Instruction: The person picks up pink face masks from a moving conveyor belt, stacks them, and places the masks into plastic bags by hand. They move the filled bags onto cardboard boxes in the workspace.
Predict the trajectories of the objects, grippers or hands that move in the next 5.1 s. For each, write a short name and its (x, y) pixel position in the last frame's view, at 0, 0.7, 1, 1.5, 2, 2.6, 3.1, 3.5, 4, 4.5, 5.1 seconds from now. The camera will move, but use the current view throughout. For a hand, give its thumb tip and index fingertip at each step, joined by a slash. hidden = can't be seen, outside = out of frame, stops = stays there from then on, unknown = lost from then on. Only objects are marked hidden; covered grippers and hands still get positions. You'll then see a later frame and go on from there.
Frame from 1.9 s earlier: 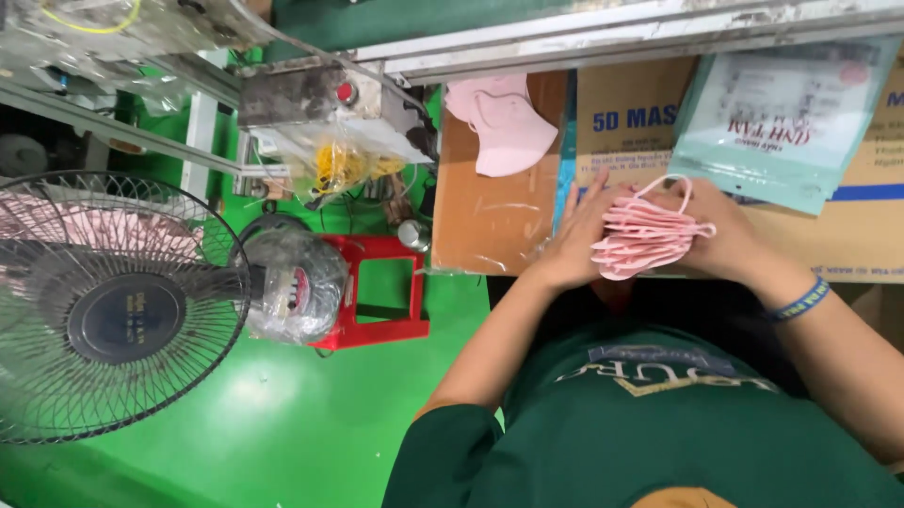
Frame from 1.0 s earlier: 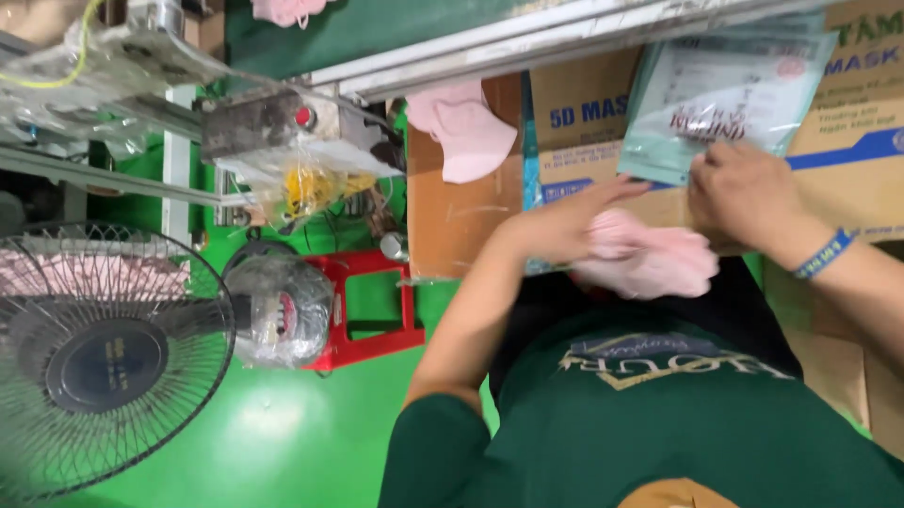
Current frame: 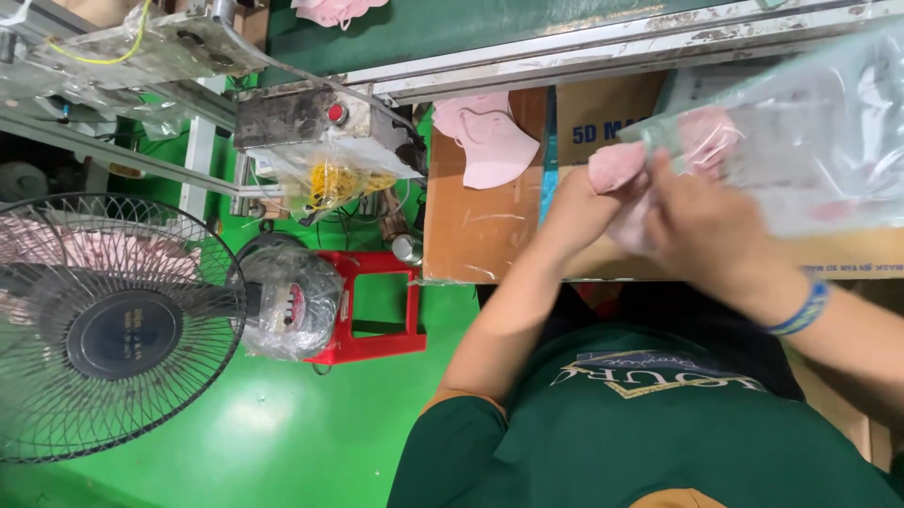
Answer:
stack of pink face masks: (664, 162) (704, 298) (707, 301) (712, 296) (720, 314) outside outside outside outside outside hidden
mint green plastic mask bag: (784, 148) (705, 287) (705, 288) (709, 281) (717, 301) outside outside outside outside outside hidden
stack of pink face masks: hidden hidden hidden hidden outside outside outside outside outside outside (598, 164)
pile of mint green plastic bags: (752, 122) (752, 122) (752, 122) (752, 122) (752, 122) (752, 122) (771, 86) (761, 92) (731, 109) (740, 117) (740, 117)
left hand: (639, 199)/(646, 176) (677, 279)/(675, 266) (675, 266)/(667, 227) (661, 278)/(658, 262) (661, 286)/(661, 276) (697, 72)/(693, 23) (675, 138)/(647, 94) (673, 139)/(661, 102) (477, 13)/outside outside (590, 211)/(527, 99)
right hand: (660, 203)/(659, 160) (692, 270)/(681, 239) (702, 251)/(691, 242) (736, 260)/(718, 243) (760, 275)/(730, 261) (827, 121)/(875, 91) (761, 121)/(816, 79) (759, 122)/(794, 94) (771, 139)/(811, 113) (772, 123)/(793, 83) (660, 211)/(658, 168)

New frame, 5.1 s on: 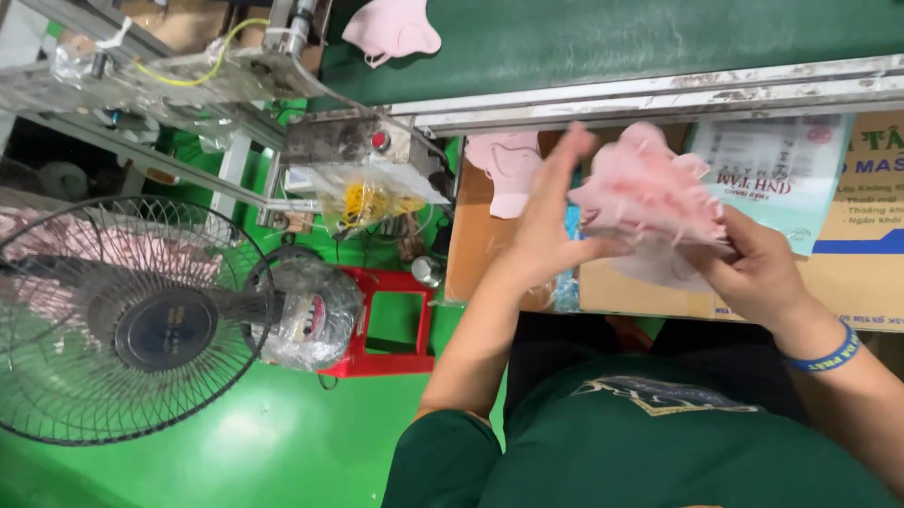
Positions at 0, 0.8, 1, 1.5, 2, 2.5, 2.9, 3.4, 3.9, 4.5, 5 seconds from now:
stack of pink face masks: (650, 198) (626, 266) (641, 283) (701, 259) (740, 294) (734, 287) (711, 187) (751, 284) (773, 294) outside outside
mint green plastic mask bag: (770, 172) (770, 172) (770, 172) (770, 172) (775, 168) (772, 175) (805, 188) (738, 277) (770, 280) outside outside
left hand: (627, 241)/(578, 135) (625, 297)/(615, 236) (631, 290)/(632, 248) (644, 313)/(648, 264) (701, 298)/(726, 230) (690, 291)/(711, 271) (670, 220)/(674, 203) (696, 302)/(699, 283) (690, 275)/(691, 261) (722, 105)/(723, 103) (710, 209)/(686, 159)
right hand: (688, 248)/(688, 208) (657, 310)/(648, 260) (660, 306)/(652, 258) (662, 338)/(652, 296) (743, 231)/(753, 228) (747, 205)/(724, 188) (688, 232)/(706, 174) (715, 284)/(698, 246) (780, 274)/(744, 251) outside (819, 169)/(847, 152)

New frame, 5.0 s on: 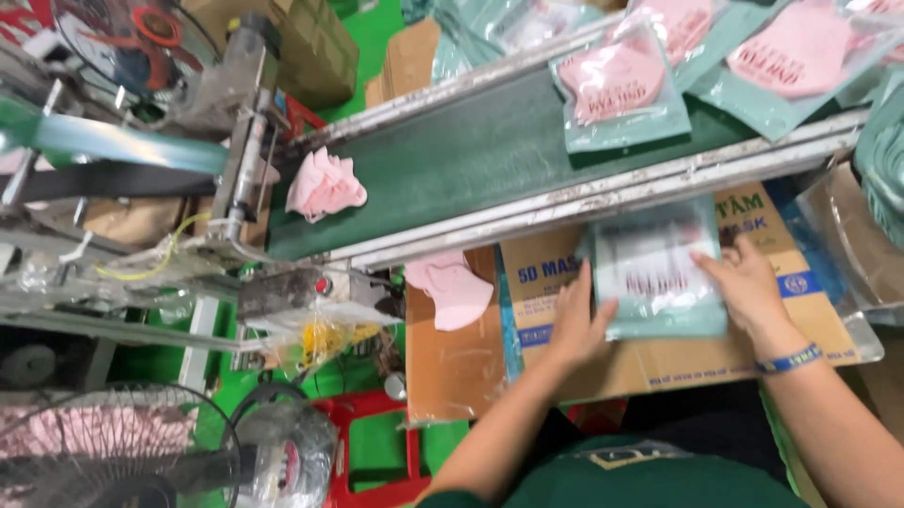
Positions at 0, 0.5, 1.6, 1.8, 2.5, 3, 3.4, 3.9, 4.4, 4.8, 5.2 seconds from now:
stack of pink face masks: (325, 185) (325, 185) (487, 176) (551, 245) (538, 366) (531, 366) (543, 377) (563, 358) (664, 412) (681, 432) (677, 430)
mint green plastic mask bag: (657, 271) (665, 281) (636, 289) (636, 289) (636, 289) (636, 289) (636, 289) (636, 289) (657, 289) (650, 289) (640, 289)
pile of mint green plastic bags: (657, 271) (660, 283) (635, 281) stops
left hand: (617, 304)/(586, 263) (618, 336)/(600, 288) (511, 198)/(486, 172) (560, 310)/(530, 246) (546, 392)/(525, 319) (541, 389)/(520, 333) (549, 379)/(532, 337) (561, 396)/(550, 347) (635, 418)/(649, 349) (639, 430)/(658, 413) (634, 427)/(666, 410)
right hand: (695, 253)/(711, 235) (704, 260)/(713, 256) (573, 302)/(582, 235) (586, 307)/(588, 267) (565, 362)/(550, 325) (569, 390)/(545, 338) (580, 377)/(562, 348) (578, 402)/(565, 364) (682, 353)/(682, 335) (658, 326)/(644, 311) (674, 337)/(661, 314)

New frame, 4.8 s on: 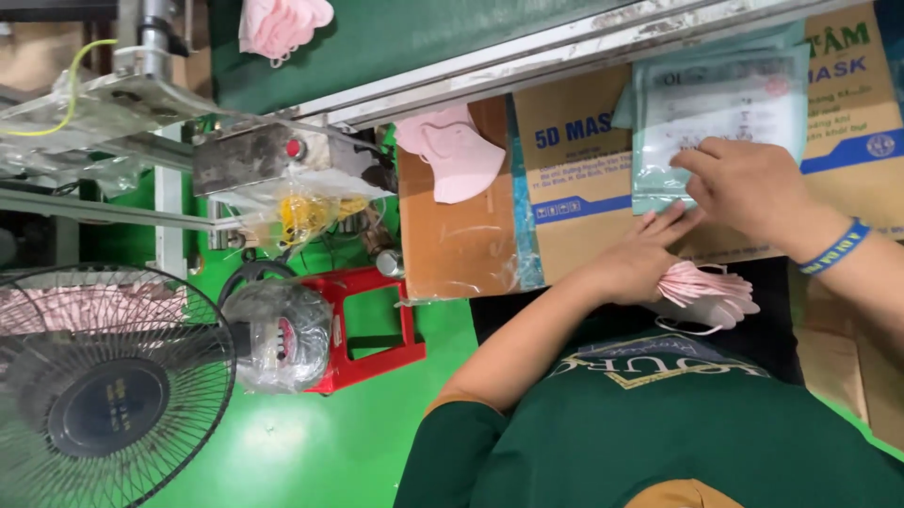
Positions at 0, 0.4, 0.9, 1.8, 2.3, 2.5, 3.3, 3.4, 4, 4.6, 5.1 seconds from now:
stack of pink face masks: (703, 294) (699, 291) (648, 233) (678, 260) (664, 271) (652, 273) outside hidden hidden hidden hidden
mint green plastic mask bag: (718, 130) (702, 132) (696, 168) (678, 261) (657, 289) (673, 284) outside outside outside outside hidden
stack of pink face masks: (282, 24) (282, 24) (282, 24) (282, 24) (282, 24) (282, 24) (282, 24) (282, 24) outside (576, 131) (562, 224)
left hand: (652, 292)/(674, 274) (647, 290)/(683, 271) (600, 240)/(616, 216) (629, 239)/(628, 212) (606, 250)/(607, 236) (599, 250)/(599, 240) (533, 197)/(529, 179) (487, 145)/(474, 119) outside (566, 172)/(534, 117) (564, 258)/(541, 189)
right hand: (693, 181)/(680, 164) (708, 194)/(699, 167) (701, 179)/(686, 161) (674, 218)/(659, 202) (688, 225)/(674, 216) (673, 247)/(654, 202) (678, 172)/(670, 158) (641, 215)/(632, 217) (623, 244)/(616, 239) (610, 181)/(611, 136) (593, 271)/(580, 196)

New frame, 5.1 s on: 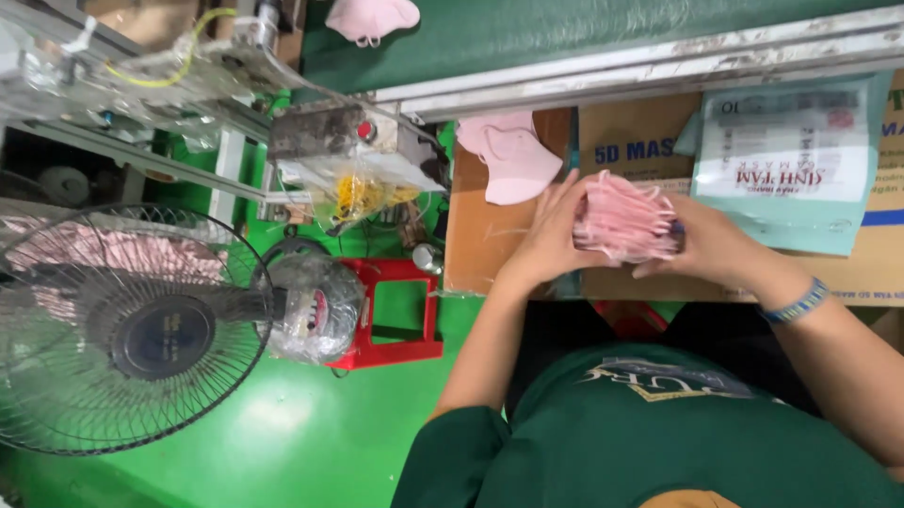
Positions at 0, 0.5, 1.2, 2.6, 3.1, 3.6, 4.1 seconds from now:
stack of pink face masks: (623, 220) (651, 230) (743, 294) (765, 215) (721, 277) (717, 286) (743, 290)
mint green plastic mask bag: (784, 162) (784, 162) (789, 147) (780, 226) (706, 269) (713, 271) (735, 275)
left hand: (612, 261)/(601, 190) (619, 276)/(611, 204) (703, 299)/(742, 232) (694, 284)/(720, 279) (683, 273)/(692, 249) (670, 244)/(672, 229) (663, 262)/(675, 244)
right hand: (640, 276)/(639, 202) (656, 264)/(647, 233) (783, 236)/(790, 221) (724, 307)/(716, 255) (695, 255)/(684, 222) (735, 233)/(733, 220) (781, 244)/(777, 242)

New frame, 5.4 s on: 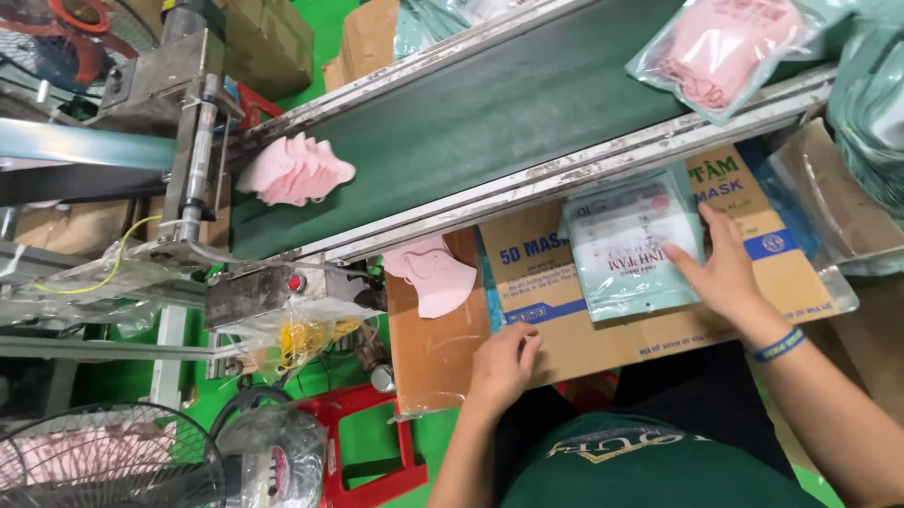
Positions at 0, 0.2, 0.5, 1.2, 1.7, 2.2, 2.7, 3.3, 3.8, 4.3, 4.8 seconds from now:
stack of pink face masks: (297, 171) (297, 171) (297, 171) (435, 152) (536, 282) (491, 309) (503, 340) (516, 350) (505, 419) (660, 384) (655, 390)
left hand: (533, 336)/(531, 330) (527, 322)/(522, 308) (424, 213)/(395, 172) (442, 170)/(422, 144) (523, 336)/(464, 241) (514, 342)/(487, 296) (544, 383)/(490, 300) (535, 364)/(508, 328) (529, 363)/(529, 331) (656, 390)/(670, 348) (632, 392)/(657, 366)
right hand: (672, 249)/(708, 203) (682, 256)/(711, 226) (694, 261)/(709, 242) (620, 277)/(635, 212) (585, 322)/(579, 298) (554, 330)/(552, 289) (537, 354)/(528, 310) (552, 362)/(542, 328) (623, 349)/(610, 324) (669, 300)/(669, 290) (668, 301)/(663, 275)

